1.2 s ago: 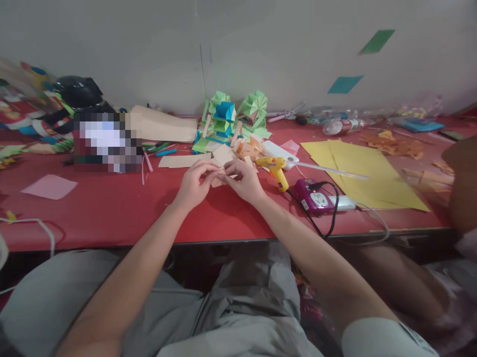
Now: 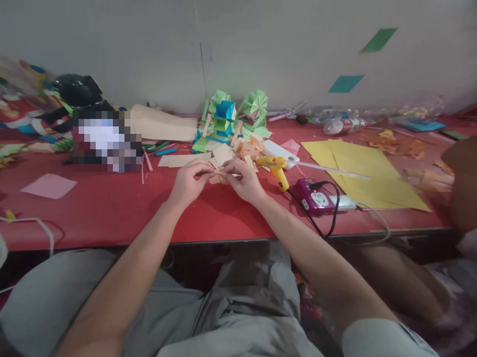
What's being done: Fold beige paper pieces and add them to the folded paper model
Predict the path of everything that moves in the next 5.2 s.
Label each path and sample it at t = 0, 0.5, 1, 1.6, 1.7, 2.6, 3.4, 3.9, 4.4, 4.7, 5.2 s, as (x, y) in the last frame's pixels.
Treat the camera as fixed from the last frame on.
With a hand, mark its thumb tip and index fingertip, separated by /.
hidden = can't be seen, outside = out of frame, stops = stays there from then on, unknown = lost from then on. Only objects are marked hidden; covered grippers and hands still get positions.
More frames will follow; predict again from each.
left hand: (216, 173)/(215, 175) (216, 172)/(215, 172) (211, 170)/(210, 168) (212, 171)/(212, 172) (212, 171)/(212, 172) (214, 173)/(208, 162) (219, 176)/(217, 178) (214, 173)/(212, 177) (214, 173)/(213, 180) (214, 171)/(213, 173) (211, 168)/(207, 166)
right hand: (221, 174)/(223, 175) (223, 173)/(225, 175) (225, 171)/(227, 174) (223, 173)/(226, 176) (223, 173)/(226, 176) (222, 173)/(224, 175) (218, 177)/(222, 175) (217, 178)/(221, 182) (214, 183)/(221, 187) (215, 185)/(223, 191) (220, 173)/(225, 180)

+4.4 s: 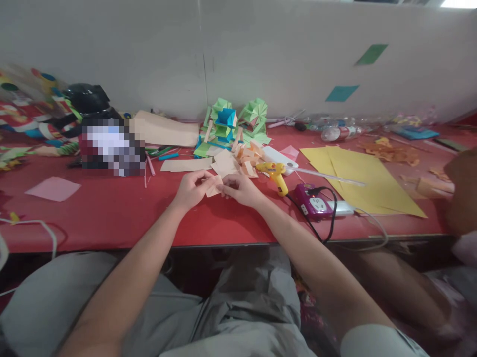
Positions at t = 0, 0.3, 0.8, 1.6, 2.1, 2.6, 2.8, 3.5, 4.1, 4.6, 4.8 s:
small folded beige paper piece: (213, 185) (213, 183) (214, 178) (233, 166) (233, 166) (233, 166) (233, 166) (233, 166) (233, 166) hidden hidden
large beige paper sheet: (165, 131) (165, 131) (165, 131) (165, 131) (165, 131) (165, 131) (165, 131) (164, 127) (163, 126) (168, 122) (178, 154)
left hand: (216, 178)/(214, 184) (216, 176)/(215, 178) (213, 173)/(209, 171) (210, 170)/(207, 187) (214, 173)/(210, 188) (204, 179)/(207, 170) (201, 178)/(200, 168) (178, 148)/(180, 144) (172, 137)/(172, 139) (177, 123)/(177, 123) (211, 161)/(210, 163)
right hand: (216, 188)/(222, 192) (217, 190)/(224, 196) (221, 177)/(226, 184) (216, 185)/(228, 197) (225, 178)/(224, 165) (221, 179)/(220, 174) (218, 184)/(227, 193) (215, 187)/(228, 197) (214, 187)/(227, 196) (214, 184)/(216, 180) (219, 188)/(217, 160)

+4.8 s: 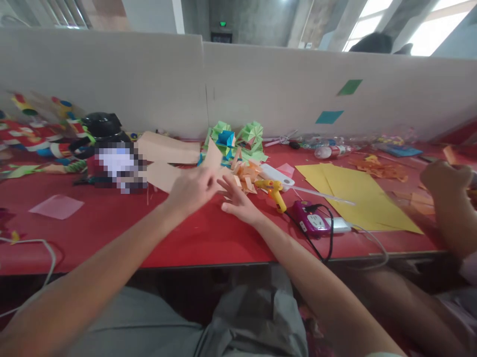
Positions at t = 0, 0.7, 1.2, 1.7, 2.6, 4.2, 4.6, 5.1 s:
large beige paper sheet: (183, 175) (204, 209) (221, 177) (201, 200) (220, 202) (219, 203) (222, 200) (226, 194)
left hand: (212, 180)/(211, 181) (186, 198)/(187, 193) (170, 179)/(186, 184) (198, 193)/(197, 188) (206, 176)/(202, 172) (200, 176)/(196, 182) (203, 179)/(200, 177) (208, 193)/(205, 183)
right hand: (220, 207)/(217, 179) (232, 188)/(233, 184) (241, 182)/(239, 181) (215, 228)/(208, 198) (226, 194)/(226, 182) (226, 195)/(228, 182) (228, 193)/(231, 182) (232, 188)/(238, 180)

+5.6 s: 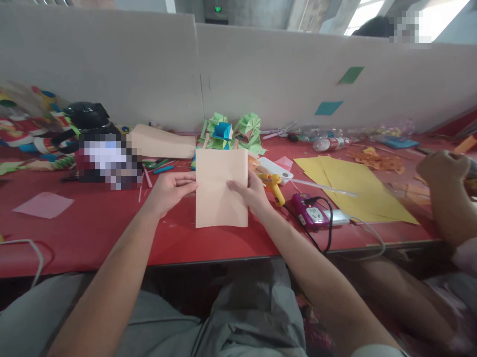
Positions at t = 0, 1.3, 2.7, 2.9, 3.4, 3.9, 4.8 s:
large beige paper sheet: (221, 187) (209, 195) (211, 198) (211, 199) (212, 202) stops
left hand: (203, 186)/(199, 179) (194, 189)/(188, 185) (196, 195)/(191, 190) (197, 195)/(191, 190) (196, 196)/(192, 190) (196, 197)/(193, 192) (197, 198)/(194, 194)
right hand: (229, 182)/(234, 173) (229, 181)/(230, 181) (238, 172)/(238, 178) (236, 173)/(235, 179) (240, 170)/(239, 182) (242, 169)/(242, 179) (245, 170)/(242, 174)

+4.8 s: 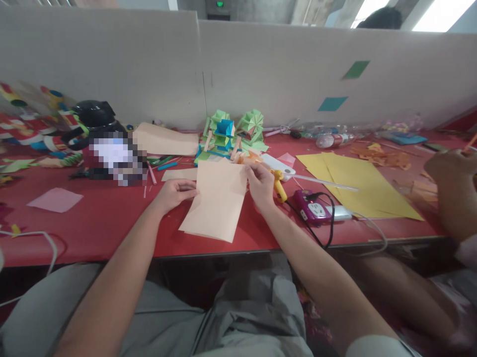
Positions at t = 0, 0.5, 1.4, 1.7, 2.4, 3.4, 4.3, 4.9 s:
large beige paper sheet: (218, 199) (212, 186) (208, 178) (205, 176) (201, 168) (205, 215) (189, 209) (198, 217)
left hand: (201, 193)/(197, 189) (196, 185)/(190, 180) (189, 179)/(185, 176) (187, 178)/(183, 174) (183, 175)/(179, 171) (195, 178)/(197, 177) (198, 184)/(198, 187) (215, 191)/(218, 192)
right hand: (247, 165)/(244, 169) (230, 174)/(235, 186) (228, 177)/(236, 191) (226, 180)/(233, 191) (227, 180)/(230, 184) (229, 191)/(230, 195) (228, 185)/(227, 189) (220, 193)/(220, 199)

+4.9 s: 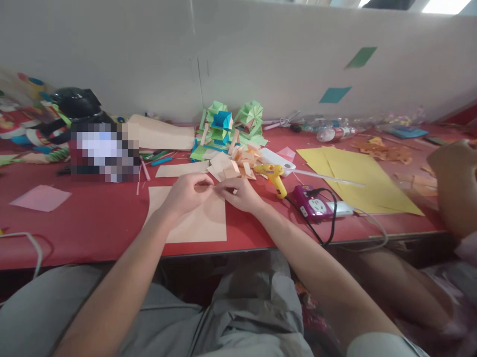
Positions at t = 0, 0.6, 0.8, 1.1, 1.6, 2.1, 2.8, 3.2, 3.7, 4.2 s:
large beige paper sheet: (192, 215) (198, 215) (200, 212) (204, 206) (205, 199) (206, 203) (216, 223) (181, 200) (192, 163) (209, 178)
left hand: (211, 187)/(214, 189) (201, 187)/(201, 190) (188, 187)/(186, 190) (173, 188)/(169, 190) (178, 176)/(179, 175) (191, 179)/(193, 181) (208, 188)/(210, 192) (165, 173)/(169, 175) (163, 162)/(163, 162) (188, 179)/(186, 172)
right hand: (216, 190)/(216, 195) (221, 186)/(219, 191) (226, 181)/(223, 186) (230, 178)/(227, 183) (230, 175)/(227, 178) (230, 179)/(226, 177) (220, 194)/(221, 197) (228, 188)/(230, 192) (223, 174)/(224, 180) (231, 170)/(235, 180)

